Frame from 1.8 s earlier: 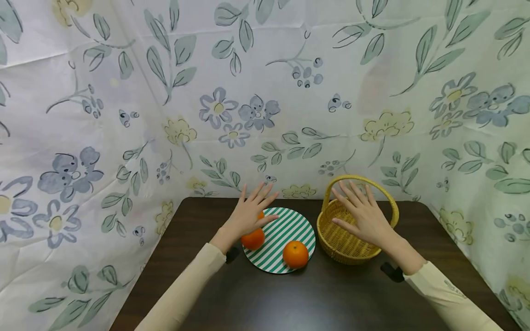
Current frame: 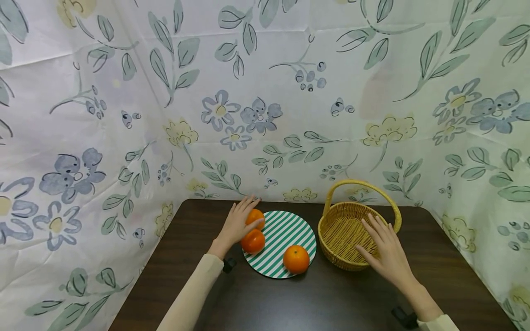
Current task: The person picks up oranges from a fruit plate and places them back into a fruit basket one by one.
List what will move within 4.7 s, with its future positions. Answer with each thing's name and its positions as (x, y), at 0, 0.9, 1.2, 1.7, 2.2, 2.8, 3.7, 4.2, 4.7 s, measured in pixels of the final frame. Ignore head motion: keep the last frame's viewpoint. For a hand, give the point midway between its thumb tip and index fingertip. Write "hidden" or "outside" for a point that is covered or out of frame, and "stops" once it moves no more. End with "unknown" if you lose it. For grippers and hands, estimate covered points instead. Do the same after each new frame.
orange: (255, 220) (255, 220) (255, 220) (255, 220) (255, 220) (255, 220) (255, 217) (259, 214) (265, 215)
right hand: (360, 236) (372, 253) (380, 256) (389, 254) (387, 247) (387, 244) (385, 246) (386, 246) (381, 246)

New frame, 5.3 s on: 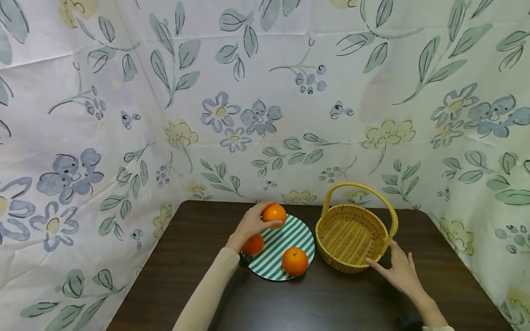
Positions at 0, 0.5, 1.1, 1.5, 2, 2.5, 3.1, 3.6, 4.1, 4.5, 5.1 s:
orange: (274, 216) (284, 218) (294, 218) (298, 219) (305, 219) (309, 222) (314, 222) (320, 222) (327, 222) (330, 221) (334, 222)
left hand: (278, 212) (288, 214) (299, 215) (304, 215) (311, 216) (316, 218) (322, 219) (327, 220) (334, 220) (338, 221) (341, 222)

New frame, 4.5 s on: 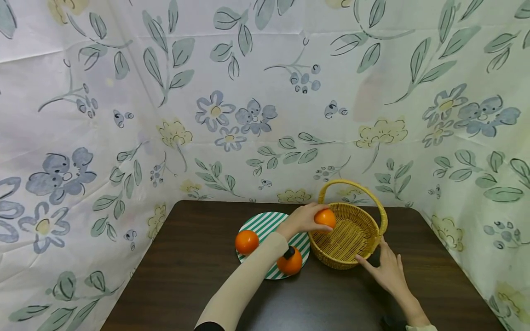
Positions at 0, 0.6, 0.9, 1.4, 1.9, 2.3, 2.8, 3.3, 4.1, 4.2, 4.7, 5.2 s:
orange: (325, 220) (328, 221) (330, 221) (331, 222) (332, 223) (342, 226) (350, 235) stops

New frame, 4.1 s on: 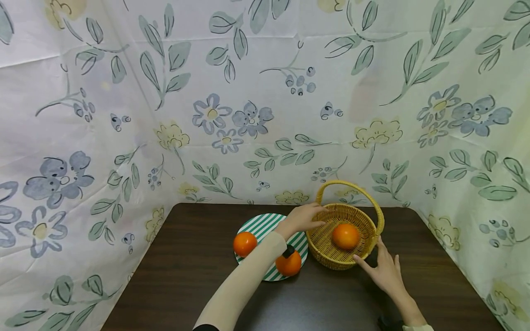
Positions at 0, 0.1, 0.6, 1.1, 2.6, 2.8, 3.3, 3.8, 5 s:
left hand: (329, 219) (328, 219) (324, 219) (319, 220) (310, 229) (310, 230) (308, 234) (306, 238) (299, 247)

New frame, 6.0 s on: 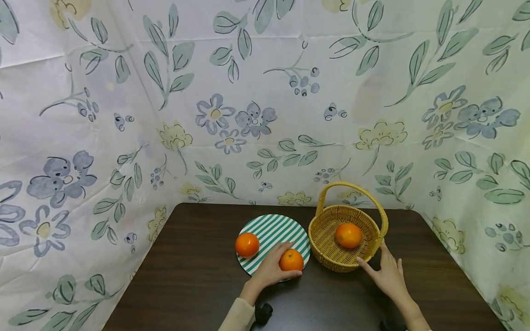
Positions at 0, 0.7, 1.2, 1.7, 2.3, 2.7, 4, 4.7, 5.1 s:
orange: (291, 263) (291, 262) (292, 261) (295, 257) (299, 251) (301, 248) (311, 237) (317, 232) (320, 230)
left hand: (298, 258) (297, 261) (298, 261) (301, 257) (306, 250) (308, 246) (318, 234) (324, 229) (326, 228)

